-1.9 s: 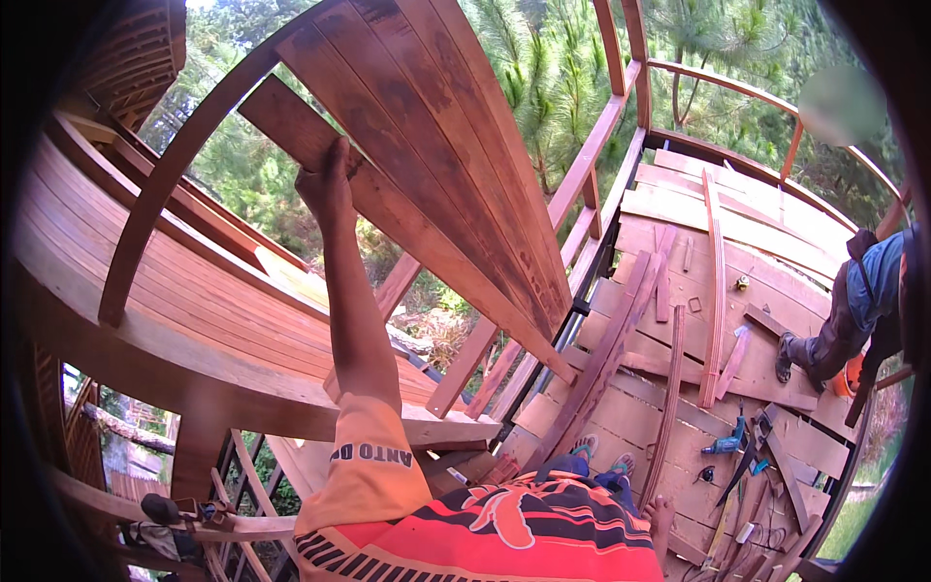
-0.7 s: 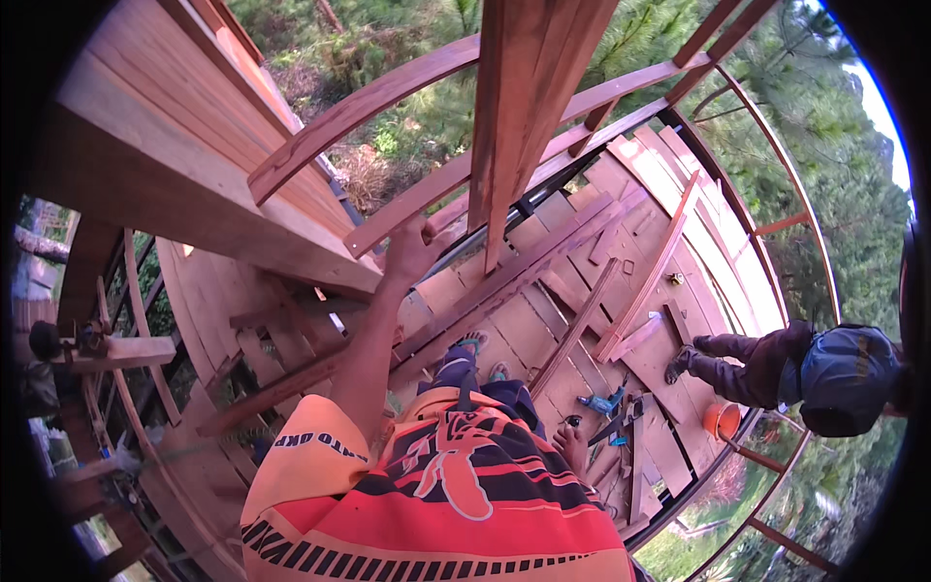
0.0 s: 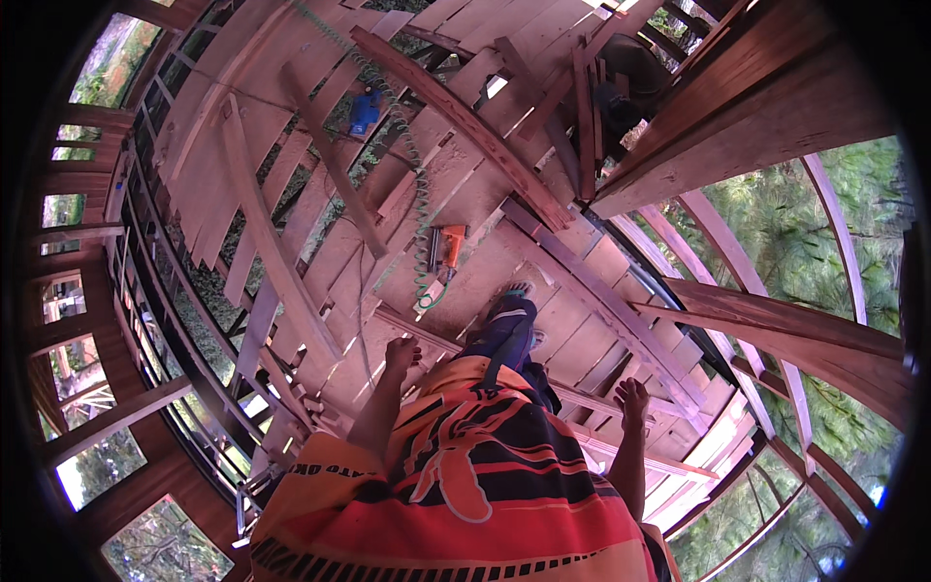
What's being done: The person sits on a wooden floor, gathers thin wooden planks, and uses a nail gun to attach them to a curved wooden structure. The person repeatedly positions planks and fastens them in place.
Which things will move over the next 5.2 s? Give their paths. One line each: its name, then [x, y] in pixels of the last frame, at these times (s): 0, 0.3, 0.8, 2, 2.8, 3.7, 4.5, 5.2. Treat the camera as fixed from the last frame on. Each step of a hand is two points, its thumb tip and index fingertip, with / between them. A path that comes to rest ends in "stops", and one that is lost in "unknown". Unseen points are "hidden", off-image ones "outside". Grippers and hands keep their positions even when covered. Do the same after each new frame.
left hand: [417, 336]/[416, 341] [438, 347]/[432, 342] [376, 268]/[386, 269] [360, 149]/[362, 154] [330, 76]/[338, 79] outside/[360, 1] outside outside
right hand: [629, 380]/[625, 379] [602, 309]/[602, 309] [574, 271]/[580, 273] [492, 100]/[503, 105] outside/[466, 3] outside outside outside

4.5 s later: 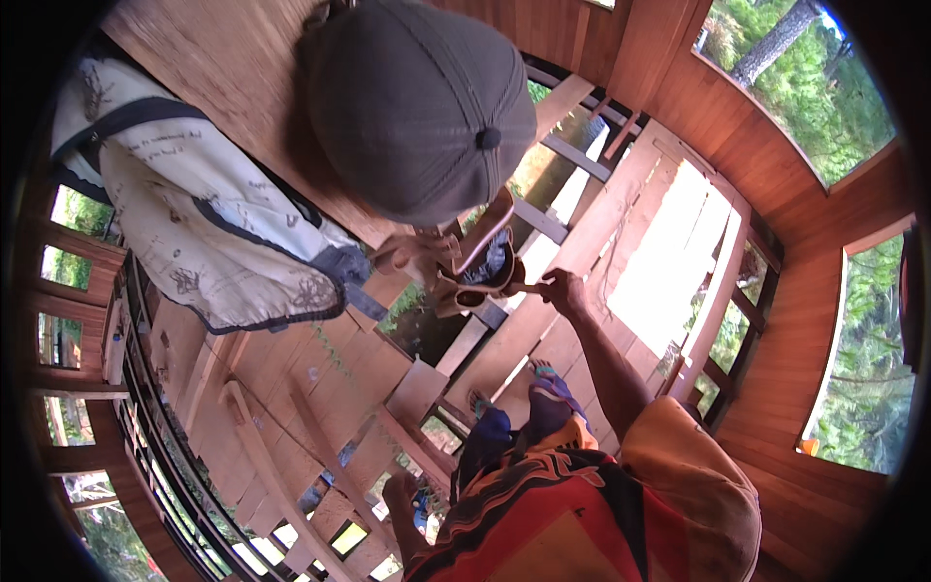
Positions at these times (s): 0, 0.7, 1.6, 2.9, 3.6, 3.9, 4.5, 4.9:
strip of nails: [529, 288] [516, 343] hidden [504, 381] hidden hidden [542, 546] [585, 546]
left hand: [400, 475]/[408, 479] [494, 360]/[505, 351] [488, 375]/[493, 363] [491, 385]/[491, 374] [496, 406]/[498, 399] [494, 439]/[493, 432] [539, 561]/[534, 552] [589, 559]/[580, 553]
right hand: [537, 284]/[544, 281] [546, 340]/[542, 339] [529, 383]/[527, 384] [531, 393]/[527, 394] [534, 411]/[531, 413] [530, 437]/[525, 433] [586, 501]/[571, 494] [574, 519]/[562, 516]

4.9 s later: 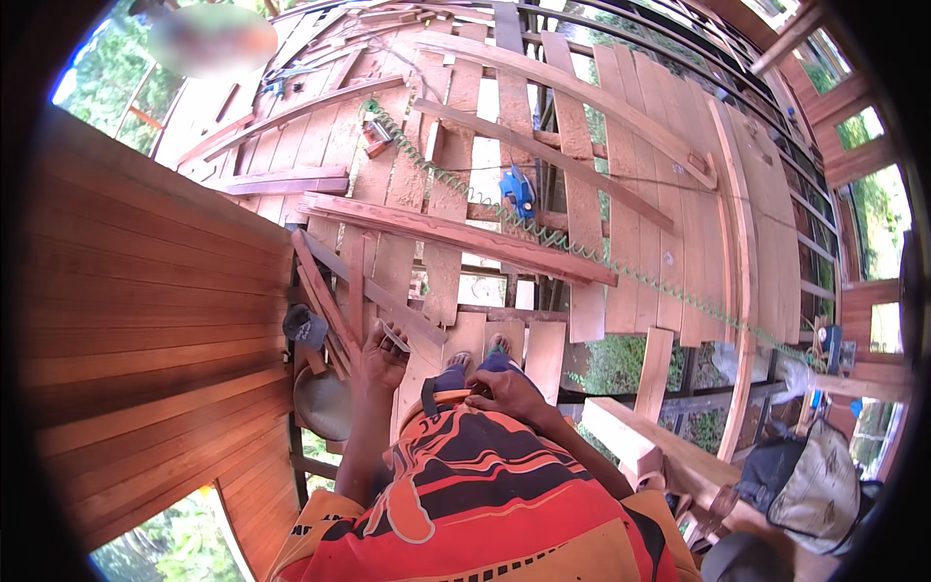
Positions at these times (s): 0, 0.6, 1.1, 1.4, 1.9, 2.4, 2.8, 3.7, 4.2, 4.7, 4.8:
orange pneumatic nail gun: [375, 137] [375, 137] [375, 137] [375, 137] [375, 137] [384, 146] [390, 142] [240, 64] [227, 86] [233, 86] [236, 85]
strip of nails: [393, 338] [371, 327] [273, 213] hidden hidden hidden hidden hidden [226, 143] [230, 138] [232, 138]
green coiled air hose: [524, 226] [524, 226] [524, 226] [524, 226] [524, 226] [524, 226] [402, 131] [258, 91] [254, 110] [261, 107] [264, 107]
left hand: [374, 324]/[388, 323] [347, 310]/[359, 312] [257, 207]/[260, 200] [210, 189]/[217, 186] [337, 235]/[339, 240] [382, 180]/[383, 181] [384, 182]/[388, 185] [249, 108]/[222, 114] [239, 129]/[215, 144] [244, 124]/[220, 139] [245, 126]/[223, 139]
right hand: [469, 401]/[473, 385] [463, 334]/[463, 321] [319, 207]/[323, 200] [312, 161]/[318, 156] [348, 160]/[354, 163] [383, 146]/[382, 147] [390, 143]/[390, 144] [244, 76]/[249, 76] [231, 99]/[237, 97] [238, 98]/[243, 98] [241, 98]/[247, 97]

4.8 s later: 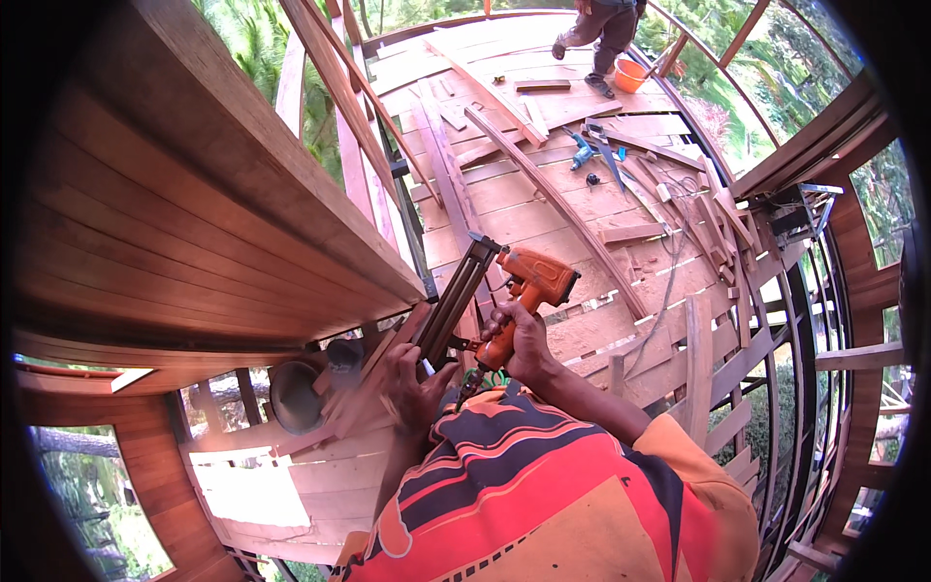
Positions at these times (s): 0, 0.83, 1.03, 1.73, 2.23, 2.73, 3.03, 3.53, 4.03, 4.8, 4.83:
orange pneumatic nail gun: [519, 287] [570, 291] [583, 283] [560, 288] [576, 293] [572, 299] [570, 298] [565, 292] [567, 293] [565, 304] [565, 304]
strip of nails: [426, 367] [372, 366] [359, 365] [488, 272] [519, 295] [526, 282] [516, 287] [516, 291] [515, 288] [500, 319] [500, 319]
green coiled air hose: [492, 381] [505, 380] [506, 376] [517, 389] [515, 387] [527, 376] [528, 373] [514, 385] [508, 393] stops
left hand: [454, 367]/[419, 351] [409, 395]/[389, 383] [380, 362]/[374, 360] [491, 280]/[489, 277] [525, 287]/[510, 283] [521, 288]/[520, 288] [502, 289]/[499, 288] [505, 288]/[497, 288] [505, 287]/[497, 289] [510, 310]/[483, 301] [510, 310]/[482, 301]
right hand: [502, 304]/[508, 311] [552, 298]/[553, 307] [563, 290]/[564, 300] [542, 306]/[546, 312] [559, 303]/[562, 310] [556, 306]/[560, 313] [557, 305]/[560, 310] [547, 308]/[550, 315] [545, 309]/[548, 317] [544, 321]/[546, 326] [544, 321]/[546, 327]

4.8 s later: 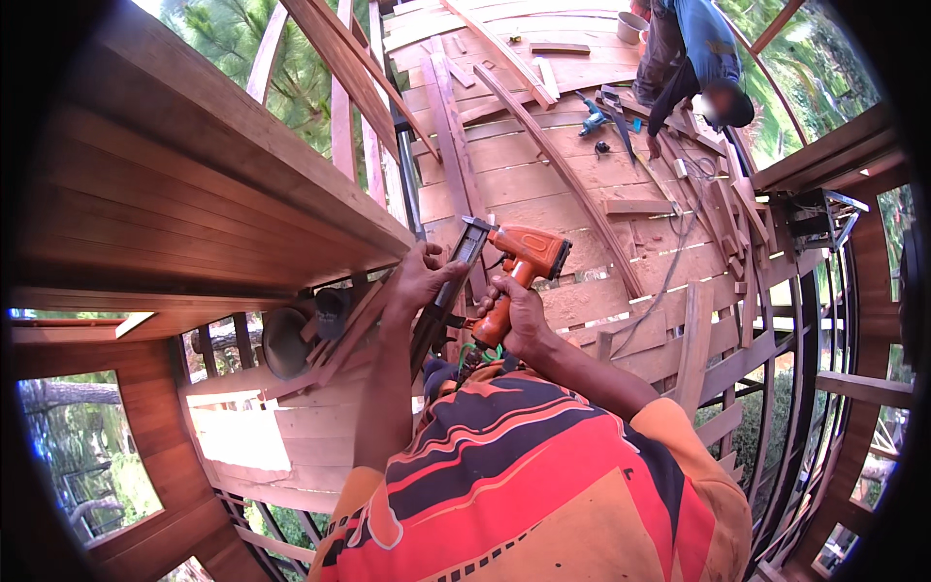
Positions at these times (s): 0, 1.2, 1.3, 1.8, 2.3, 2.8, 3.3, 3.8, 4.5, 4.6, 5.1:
orange pneumatic nail gun: [515, 262] [544, 253] [541, 250] [512, 251] [492, 252] [523, 247] [565, 235] [647, 245] [620, 171] [609, 145] [563, 78]
green coiled air hose: [474, 356] [460, 349] [458, 348] [437, 351] [420, 345] [459, 331] [498, 316] [536, 302] [569, 205] [572, 189] [552, 131]
left hand: [463, 264]/[441, 252] [379, 374]/[371, 385] [379, 377]/[371, 387] [370, 380]/[357, 402] [374, 352]/[352, 373] [442, 294]/[395, 285] [477, 272]/[438, 260] [470, 290]/[449, 279] [480, 160]/[462, 157] [490, 139]/[473, 137] [430, 85]/[418, 85]
right hand: [496, 278]/[498, 285] [526, 256]/[530, 267] [522, 255]/[527, 266] [495, 258]/[500, 269] [473, 260]/[478, 271] [499, 251]/[502, 265] [534, 237]/[536, 249] [627, 248]/[632, 254] [602, 175]/[605, 179] [592, 152]/[595, 154] [549, 96]/[551, 88]

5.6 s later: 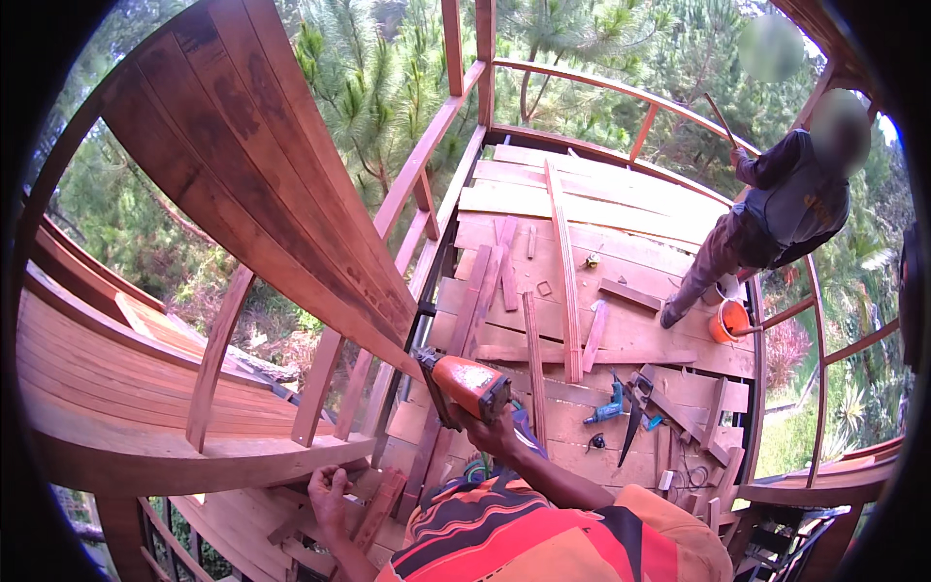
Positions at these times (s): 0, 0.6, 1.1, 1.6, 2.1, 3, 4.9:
long reddish wooden plank: [233, 233] [233, 233] [233, 233] [222, 228] [212, 233] [156, 253] [134, 207]
orange pneumatic nail gun: [463, 387] [442, 341] [464, 347] [459, 328] [448, 308] [415, 287] [368, 260]
left hand: [342, 467]/[339, 467] [299, 416]/[304, 420] [216, 280]/[176, 301] [232, 213]/[198, 235] [216, 231]/[208, 236] [179, 259]/[173, 265] [136, 175]/[129, 175]
right hand: [455, 407]/[458, 389] [451, 368]/[445, 353] [464, 375]/[467, 360] [458, 355]/[462, 348] [451, 334]/[454, 329] [401, 306]/[409, 310] [378, 296]/[369, 287]

